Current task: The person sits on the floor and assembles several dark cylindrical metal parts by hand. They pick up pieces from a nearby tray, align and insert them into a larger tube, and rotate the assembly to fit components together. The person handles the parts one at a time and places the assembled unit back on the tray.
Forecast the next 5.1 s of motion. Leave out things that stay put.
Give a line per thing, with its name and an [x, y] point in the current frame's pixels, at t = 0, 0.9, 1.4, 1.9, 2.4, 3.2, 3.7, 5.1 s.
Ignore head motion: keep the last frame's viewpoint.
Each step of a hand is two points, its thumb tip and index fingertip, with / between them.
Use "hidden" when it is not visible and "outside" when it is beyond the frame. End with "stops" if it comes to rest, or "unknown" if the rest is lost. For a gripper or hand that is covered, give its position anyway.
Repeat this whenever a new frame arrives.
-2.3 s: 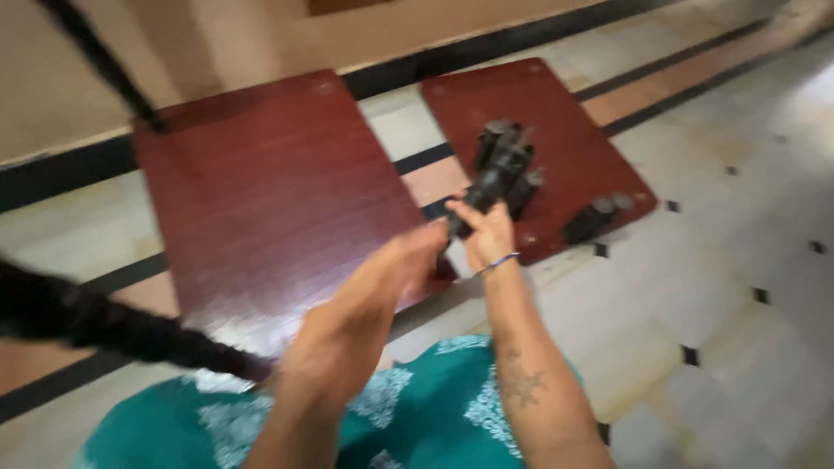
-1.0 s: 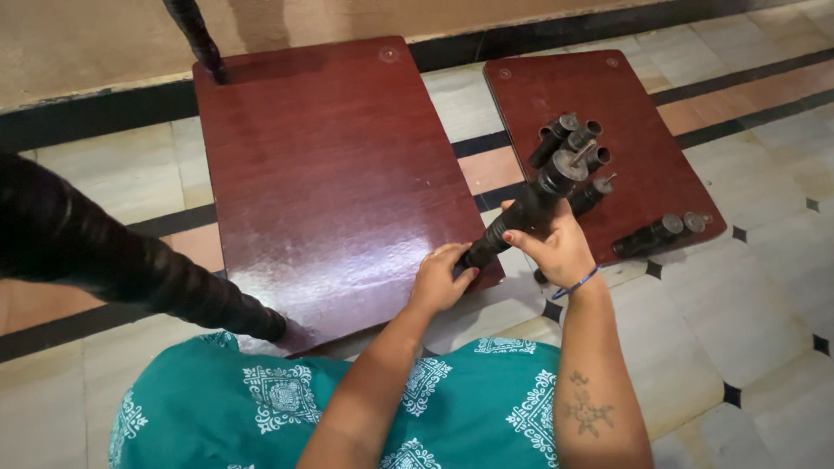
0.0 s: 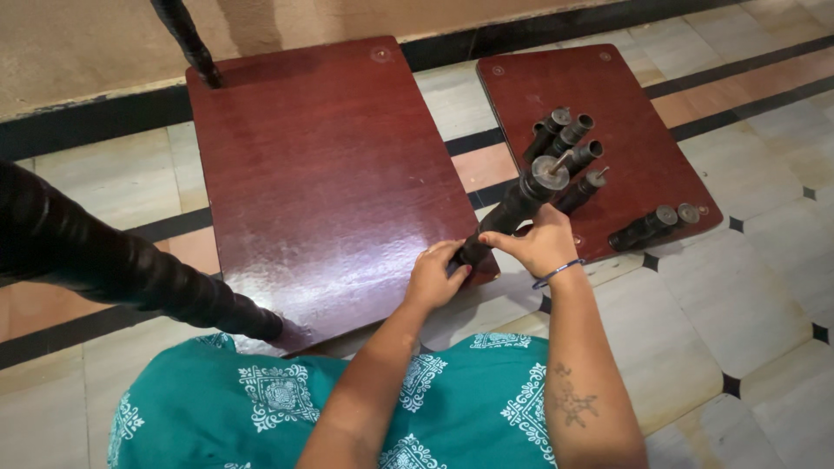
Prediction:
right hand: [485, 239]/[506, 213] [487, 243]/[499, 205] [486, 247]/[506, 213] [484, 247]/[502, 200] [483, 243]/[504, 193] [493, 250]/[505, 187] [492, 248]/[504, 187] [489, 246]/[494, 208]

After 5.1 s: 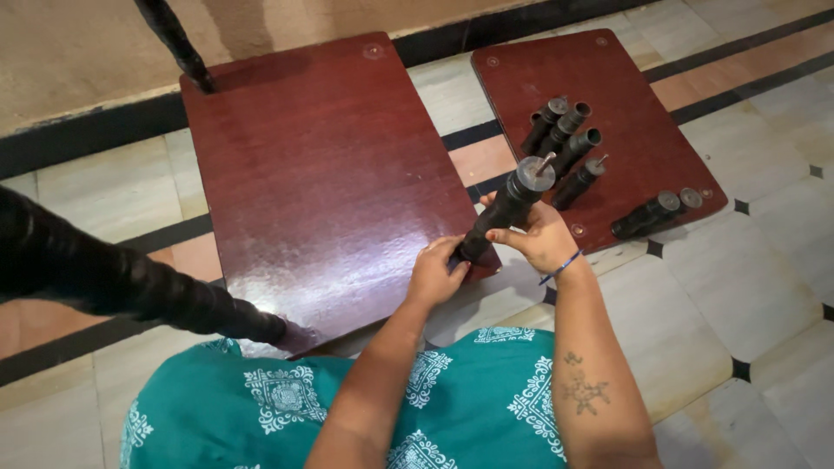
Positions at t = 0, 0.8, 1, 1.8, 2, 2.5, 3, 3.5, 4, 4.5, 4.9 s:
left hand: [466, 264]/[463, 238] [467, 275]/[463, 243] [469, 277]/[465, 245] [550, 200]/[524, 183] [543, 203]/[525, 185] [540, 213]/[530, 189] [550, 216]/[533, 185] [572, 180]/[542, 166] [561, 185]/[541, 169] [557, 191]/[543, 171] [559, 195]/[547, 173]
right hand: [490, 239]/[492, 199] [484, 262]/[482, 209] [467, 265]/[470, 238] [477, 225]/[466, 224] [472, 228]/[462, 224] [465, 244]/[466, 217] [463, 242]/[466, 213] [463, 228]/[458, 217] [465, 235]/[465, 213] [461, 248]/[464, 217] [460, 256]/[466, 218]

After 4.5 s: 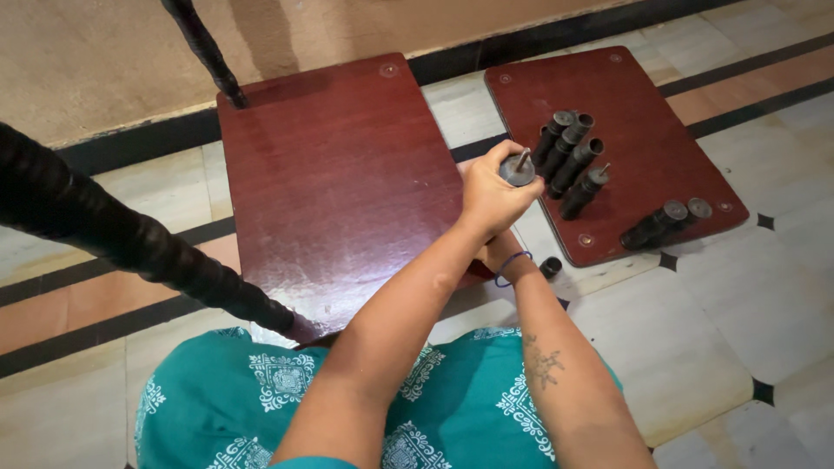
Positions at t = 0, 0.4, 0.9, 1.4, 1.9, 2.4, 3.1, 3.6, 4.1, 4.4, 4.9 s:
short black leg with protruding bolt: [504, 199] [507, 200] [506, 200] [505, 203] [507, 199] [501, 208] [502, 201] [503, 201] [502, 205] [502, 209] [501, 217]
left hand: [541, 179]/[528, 161] [543, 183]/[532, 163] [543, 183]/[529, 161] [540, 186]/[528, 164] [545, 192]/[527, 158] [535, 208]/[510, 191] [524, 212]/[514, 181] [521, 214]/[514, 176] [525, 215]/[514, 185] [522, 223]/[508, 195] [400, 278]/[386, 250]
right hand: [463, 244]/[468, 215] [461, 250]/[468, 215] [461, 254]/[465, 222] [462, 250]/[469, 218] [465, 236]/[471, 203] [466, 238]/[470, 213] [469, 237]/[469, 212] [470, 239]/[469, 217] [470, 245]/[467, 222] [472, 241]/[468, 216] [459, 261]/[469, 243]

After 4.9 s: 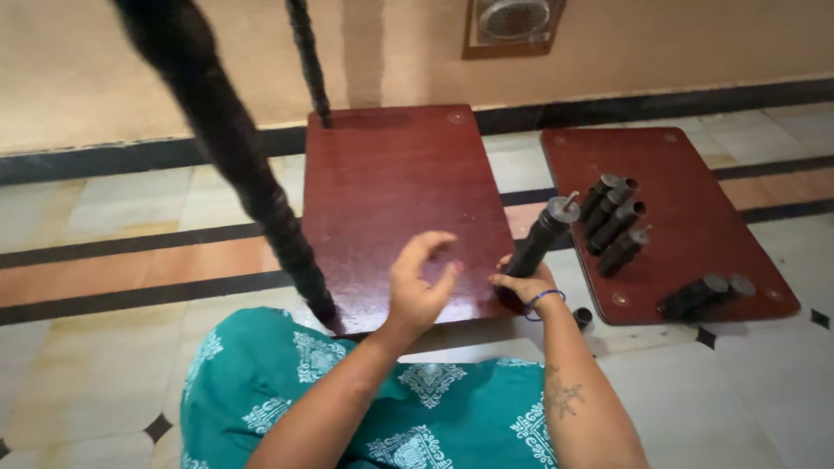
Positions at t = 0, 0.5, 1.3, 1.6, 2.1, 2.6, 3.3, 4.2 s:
short black leg with protruding bolt: [536, 248] [524, 254] [537, 266] [546, 275] [555, 289] [559, 304] [560, 318] [572, 331]
large red tabletop with two long black legs: [401, 212] [401, 212] [407, 220] [412, 222] [419, 231] [427, 236] [435, 243] [448, 248]
left hand: [454, 266]/[447, 239] [293, 213]/[214, 191] [315, 217]/[281, 201] [343, 229]/[308, 211] [378, 241]/[349, 220] [379, 238]/[350, 218] [395, 234]/[367, 213] [412, 216]/[391, 191]
right hand: [493, 281]/[504, 267] [496, 270]/[509, 258] [503, 277]/[517, 265] [512, 285]/[524, 275] [518, 300]/[529, 290] [537, 306]/[557, 290] [597, 287]/[605, 281] [612, 310]/[619, 309]

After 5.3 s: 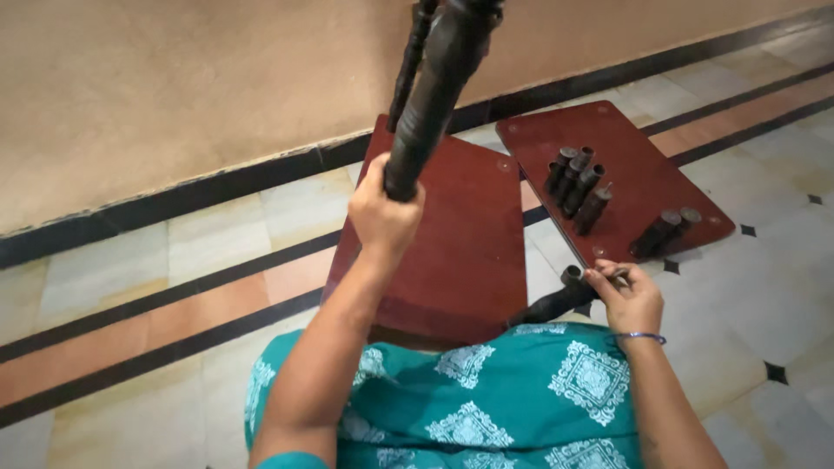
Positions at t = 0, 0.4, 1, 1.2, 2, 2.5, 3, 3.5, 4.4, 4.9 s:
short black leg with protruding bolt: [564, 301] [518, 317] [408, 327] [369, 312] [313, 282] [301, 283] [278, 257] [264, 248] [256, 234] [258, 233]
large red tabletop with two long black legs: [435, 238] [424, 223] [410, 224] [406, 225] [397, 225] [391, 214] [388, 212] [387, 211] [384, 202] [384, 202]
left hand: [413, 178]/[396, 155] [370, 143]/[350, 122] [284, 122]/[265, 97] [270, 115]/[250, 91] [258, 150]/[206, 123] [331, 303]/[327, 289] [305, 267]/[303, 255] [295, 252]/[285, 241] [278, 233]/[266, 229] [276, 230]/[271, 227]
right hand: [592, 275]/[603, 275] [537, 295]/[557, 294] [405, 333]/[420, 302] [361, 317]/[376, 297] [297, 280]/[309, 274] [270, 269]/[283, 269] [242, 241]/[257, 241] [224, 232]/[246, 231] [236, 234]/[253, 205] [232, 232]/[249, 201]

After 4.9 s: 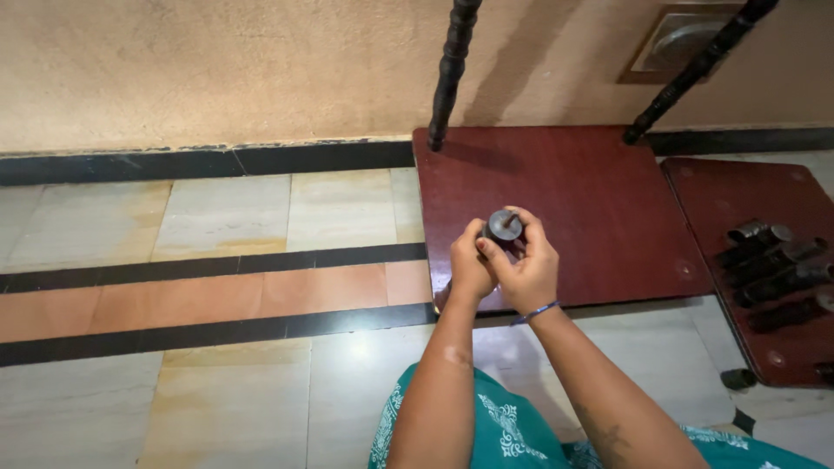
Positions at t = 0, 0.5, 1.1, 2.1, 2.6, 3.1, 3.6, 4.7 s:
short black leg with protruding bolt: [491, 242] [483, 256] [479, 276] [516, 271] [511, 278] [518, 268] stops
small black cap: [738, 379] [738, 379] [738, 379] [701, 342] [682, 346] [682, 326] [690, 326] [689, 329]
left hand: [499, 239]/[490, 233] [488, 268]/[485, 242] [498, 289]/[491, 266] [537, 264]/[527, 254] [533, 272]/[521, 263] [516, 249]/[510, 248] [513, 245]/[507, 252] [505, 253]/[502, 259]
right hand: [484, 241]/[506, 210] [505, 280]/[520, 232] [766, 311]/[773, 303] [692, 347]/[691, 331] [673, 349]/[673, 328] [681, 340]/[677, 320] [693, 331]/[688, 317] [810, 323]/[823, 321]

